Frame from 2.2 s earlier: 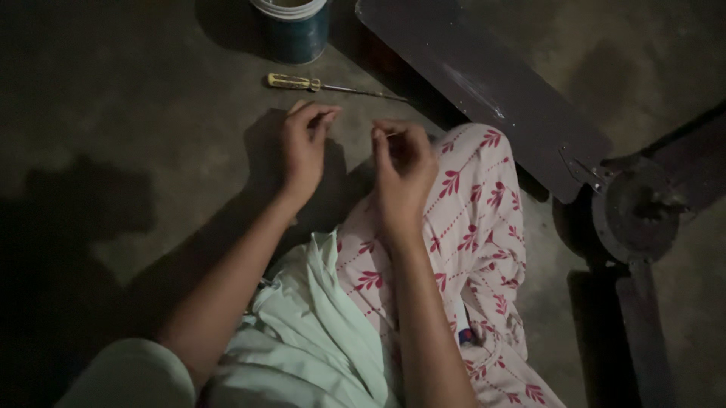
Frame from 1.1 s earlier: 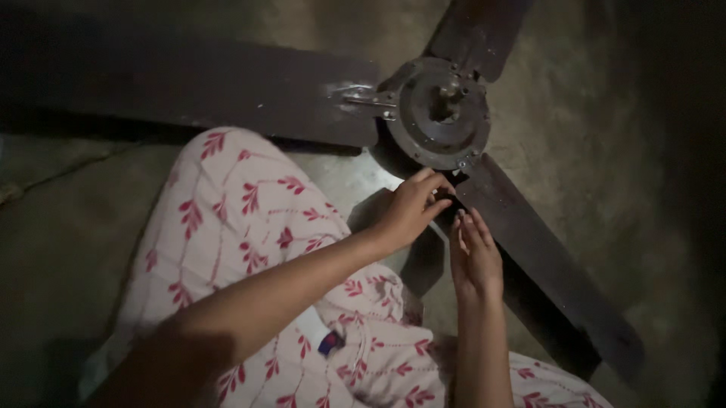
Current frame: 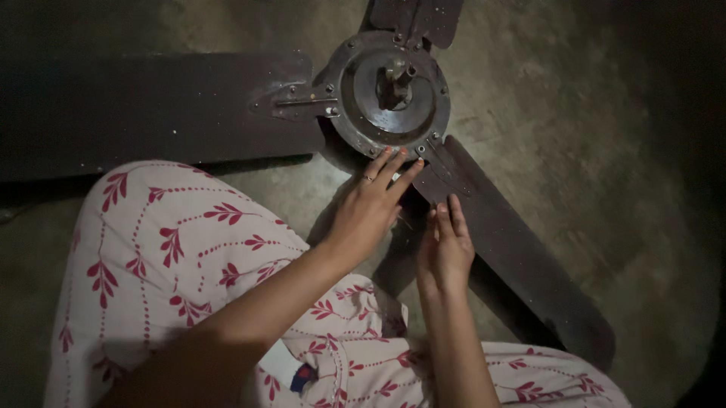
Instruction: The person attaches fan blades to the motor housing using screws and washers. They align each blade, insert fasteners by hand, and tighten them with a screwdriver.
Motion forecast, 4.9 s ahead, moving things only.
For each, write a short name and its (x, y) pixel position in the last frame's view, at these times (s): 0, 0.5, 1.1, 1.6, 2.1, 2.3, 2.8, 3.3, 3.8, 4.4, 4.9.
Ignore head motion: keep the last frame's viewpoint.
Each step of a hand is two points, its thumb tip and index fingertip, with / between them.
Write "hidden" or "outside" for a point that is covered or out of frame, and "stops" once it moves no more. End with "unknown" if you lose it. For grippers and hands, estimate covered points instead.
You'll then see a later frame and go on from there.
small metal screw: hidden hidden (427, 158) (419, 148) (416, 147) (415, 147) (413, 147) hidden hidden (412, 148) (411, 152)
left hand: (397, 210)/(419, 162) (393, 203)/(419, 165) (396, 194)/(417, 168) stops
right hand: (445, 210)/(451, 195) (428, 208)/(427, 193) (436, 159)/(436, 150) (427, 152)/(429, 143) (422, 148)/(423, 139) (417, 151)/(424, 143) (418, 148)/(424, 141) (421, 149)/(427, 145) (419, 148)/(420, 141) (417, 148)/(420, 144) (415, 144)/(425, 152)

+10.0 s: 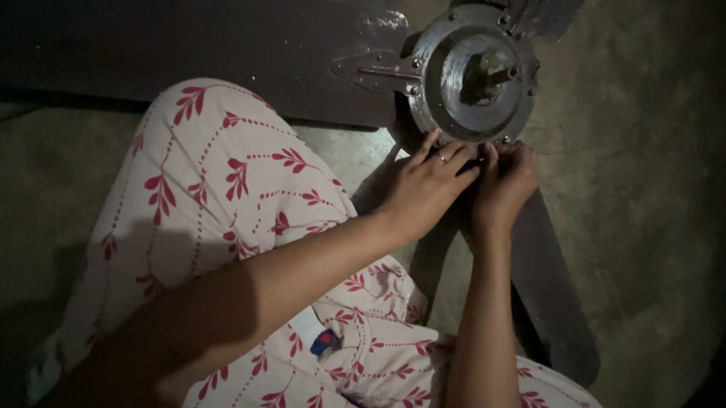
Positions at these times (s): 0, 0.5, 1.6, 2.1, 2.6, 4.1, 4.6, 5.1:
yellow-handled screwdriver: (14, 116) (14, 116) (14, 116) (14, 116) (14, 116) outside outside (369, 212)
dark brown three-blade ceiling fan: (473, 75) (477, 78) (479, 75) (485, 78) (487, 99) stops
left hand: (451, 185)/(474, 168) (455, 186)/(480, 168) (456, 184)/(480, 165) (459, 186)/(484, 169) (403, 214)/(433, 161) outside outside (367, 258)/(379, 254)
right hand: (491, 147)/(498, 155) (495, 154)/(502, 156) (494, 155)/(501, 155) (503, 167)/(515, 153) (446, 194)/(445, 185) (25, 224)/(6, 208) (150, 188)/(102, 133) (446, 266)/(452, 240)

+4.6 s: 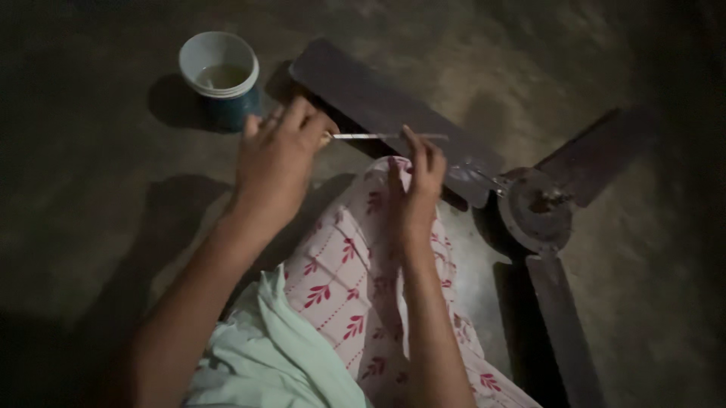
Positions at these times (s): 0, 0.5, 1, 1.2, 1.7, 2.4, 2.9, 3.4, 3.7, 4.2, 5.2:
yellow-handled screwdriver: (346, 136) (474, 211) (586, 277) (590, 287) (674, 322) (675, 310) (675, 271) (662, 258) (658, 254) (657, 238) (660, 240)
left hand: (318, 142)/(327, 127) (501, 212)/(507, 211) (562, 273)/(614, 280) (556, 302)/(613, 306) (536, 268)/(569, 237) (525, 268)/(562, 236) (522, 260)/(559, 236) (521, 267)/(557, 238) (525, 269)/(558, 239) (523, 267)/(555, 241) (522, 264)/(554, 243)
right hand: (395, 163)/(408, 129) (526, 263)/(532, 242) (627, 287)/(632, 274) (615, 281)/(621, 262) (611, 259)/(607, 255) (605, 250)/(602, 244) (599, 245)/(595, 239) (600, 242)/(597, 234) (596, 238)/(594, 235) stops

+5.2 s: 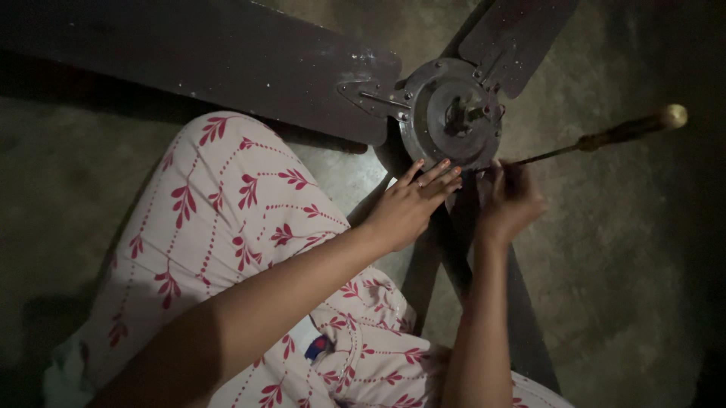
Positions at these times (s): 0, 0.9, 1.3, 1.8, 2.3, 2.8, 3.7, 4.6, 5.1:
yellow-handled screwdriver: (576, 147) (590, 184) (589, 181) (580, 177) (575, 169) (569, 170) (553, 227) (501, 204) (493, 204)
dark brown three-blade ceiling fan: (450, 116) (450, 119) (449, 118) (452, 116) (453, 115) (451, 117) (451, 123) (442, 132) (437, 127)
left hand: (427, 211)/(457, 181) (425, 211)/(459, 178) (425, 210)/(456, 181) (426, 221)/(454, 183) (427, 209)/(456, 181) (432, 207)/(455, 181) (423, 211)/(457, 178) (380, 160)/(399, 121) (370, 156)/(389, 113)
right hand: (501, 164)/(500, 162) (496, 174)/(494, 169) (493, 174)/(492, 171) (491, 175)/(491, 171) (489, 175)/(491, 172) (486, 176)/(488, 175) (473, 174)/(473, 173) (442, 148)/(433, 143) (441, 148)/(435, 142)

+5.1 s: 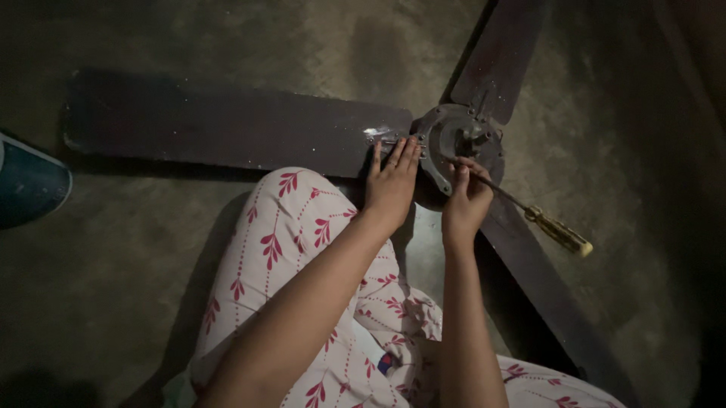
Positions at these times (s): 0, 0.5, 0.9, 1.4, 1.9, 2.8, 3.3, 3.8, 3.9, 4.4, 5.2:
yellow-handled screwdriver: (520, 205) (515, 208) (519, 199) (517, 169) (517, 154) (516, 143) (500, 128) (490, 127) (490, 134) (496, 128) (490, 123)
left hand: (404, 182)/(415, 144) (402, 186)/(416, 146) (403, 183)/(416, 145) (403, 186)/(415, 147) (405, 181)/(417, 144) (402, 186)/(416, 146) (408, 163)/(415, 161) (468, 138)/(477, 125) (470, 141)/(478, 130) (468, 147)/(478, 130) (460, 139)/(470, 129)
right hand: (465, 166)/(459, 161) (465, 166)/(456, 161) (461, 162)/(457, 160) (459, 154)/(458, 155) (453, 149)/(451, 153) (451, 143)/(450, 153) (443, 146)/(447, 158) (443, 157)/(440, 159) (444, 159)/(448, 149) (525, 119)/(544, 76) (509, 106)/(522, 83)

